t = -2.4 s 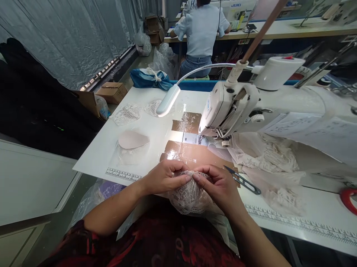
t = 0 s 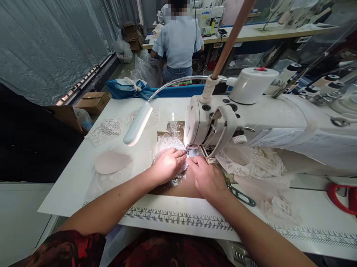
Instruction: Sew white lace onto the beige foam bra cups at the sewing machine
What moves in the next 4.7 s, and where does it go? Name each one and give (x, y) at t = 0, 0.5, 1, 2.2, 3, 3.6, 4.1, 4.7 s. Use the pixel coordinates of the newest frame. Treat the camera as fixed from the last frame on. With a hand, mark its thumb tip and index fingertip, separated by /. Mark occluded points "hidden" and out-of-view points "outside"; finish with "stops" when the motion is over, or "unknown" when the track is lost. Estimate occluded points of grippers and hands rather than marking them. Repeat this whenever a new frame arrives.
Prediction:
beige foam bra cup with white lace: (170, 150) (170, 149) (177, 173) (173, 174) (172, 172) (170, 166) stops
left hand: (185, 163)/(190, 160) (184, 159)/(187, 152) (180, 190)/(186, 186) (175, 164)/(185, 158) (177, 171)/(178, 172) (177, 179)/(188, 177) (177, 179)/(188, 178) (176, 177)/(186, 169)
right hand: (196, 170)/(186, 159) (200, 171)/(187, 161) (197, 170)/(187, 164) (196, 168)/(188, 164) (198, 178)/(188, 176) (200, 181)/(190, 182) (201, 180)/(188, 176) (199, 179)/(190, 178)

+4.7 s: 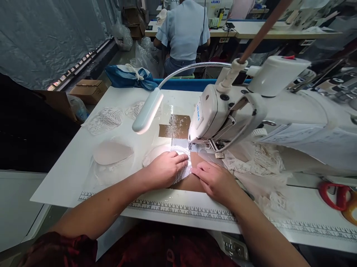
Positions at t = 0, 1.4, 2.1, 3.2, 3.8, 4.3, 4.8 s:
beige foam bra cup with white lace: (170, 159) (168, 138) (175, 165) (174, 157) (175, 156) (175, 149) (174, 142)
left hand: (178, 171)/(188, 163) (178, 151)/(189, 147) (182, 158)/(179, 159) (183, 159)/(186, 156) (184, 163)/(189, 155) (183, 160)/(190, 153) (183, 155)/(189, 150)
right hand: (202, 174)/(192, 173) (201, 162)/(189, 154) (203, 161)/(192, 155) (194, 173)/(185, 170) (198, 163)/(189, 156) (197, 162)/(190, 154) (196, 161)/(189, 153)

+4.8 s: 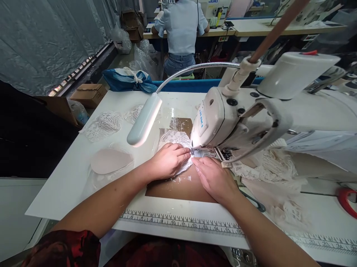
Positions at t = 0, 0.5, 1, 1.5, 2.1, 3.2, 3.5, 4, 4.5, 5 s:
beige foam bra cup with white lace: (175, 147) (173, 146) (174, 145) (174, 145) (175, 146) (174, 145) (174, 143) (174, 143) (174, 141) (171, 135)
left hand: (185, 162)/(191, 156) (186, 171)/(192, 163) (186, 167)/(192, 162) (188, 170)/(192, 161) (187, 165)/(182, 167) (189, 169)/(191, 167) (189, 167)/(191, 161) (188, 170)/(192, 165) (187, 166)/(191, 159) (185, 158)/(187, 149)
right hand: (200, 167)/(192, 159) (203, 165)/(194, 156) (202, 167)/(192, 159) (203, 168)/(192, 158) (201, 170)/(192, 167) (201, 170)/(191, 164) (201, 166)/(192, 157) (203, 168)/(191, 162) (203, 166)/(192, 159) (201, 167)/(191, 160)

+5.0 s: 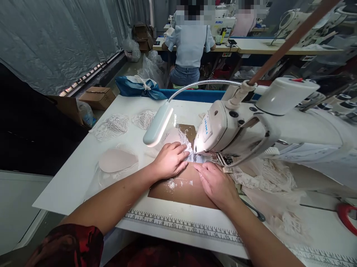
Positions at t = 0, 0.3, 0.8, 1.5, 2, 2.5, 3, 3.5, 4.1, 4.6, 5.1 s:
beige foam bra cup with white lace: (175, 139) (172, 138) (163, 139) stops
beige foam bra cup with white lace: (117, 162) (117, 162) (117, 162) (174, 205) (183, 187) (184, 188) (180, 185) (177, 182) (176, 183) (175, 177) (177, 176)
left hand: (188, 162)/(190, 154) (184, 156)/(184, 148) (153, 147)/(149, 138) (170, 194)/(178, 173) (187, 169)/(190, 164) (193, 177)/(196, 168) (191, 174)/(195, 162) (190, 178)/(196, 169) (192, 183)/(194, 173) (190, 173)/(194, 165) (190, 173)/(198, 168)
right hand: (203, 172)/(193, 165) (202, 172)/(194, 165) (202, 174)/(195, 166) (205, 174)/(197, 168) (199, 182)/(195, 182) (199, 177)/(195, 168) (199, 173)/(196, 165) (205, 171)/(198, 165) (205, 177)/(195, 169) (205, 173)/(195, 164) (205, 174)/(194, 166)

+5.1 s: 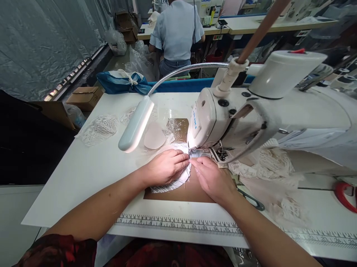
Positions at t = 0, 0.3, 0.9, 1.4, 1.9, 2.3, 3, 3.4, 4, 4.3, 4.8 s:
beige foam bra cup with white lace: (173, 174) (174, 171) (174, 164) (173, 157) (171, 153) (172, 151) stops
left hand: (185, 170)/(193, 164) (185, 168)/(192, 160) (183, 164)/(191, 157) (183, 160)/(187, 152) (183, 173)/(189, 165) (182, 169)/(190, 161) (184, 171)/(188, 162) (183, 173)/(187, 166) (183, 173)/(187, 171) (182, 173)/(186, 171) (186, 172)/(190, 166)
right hand: (201, 169)/(190, 161) (202, 168)/(191, 161) (199, 168)/(190, 162) (200, 166)/(188, 158) (200, 168)/(188, 160) (202, 167)/(190, 159) (204, 170)/(191, 163) (203, 174)/(190, 170) (202, 175)/(189, 172) stops

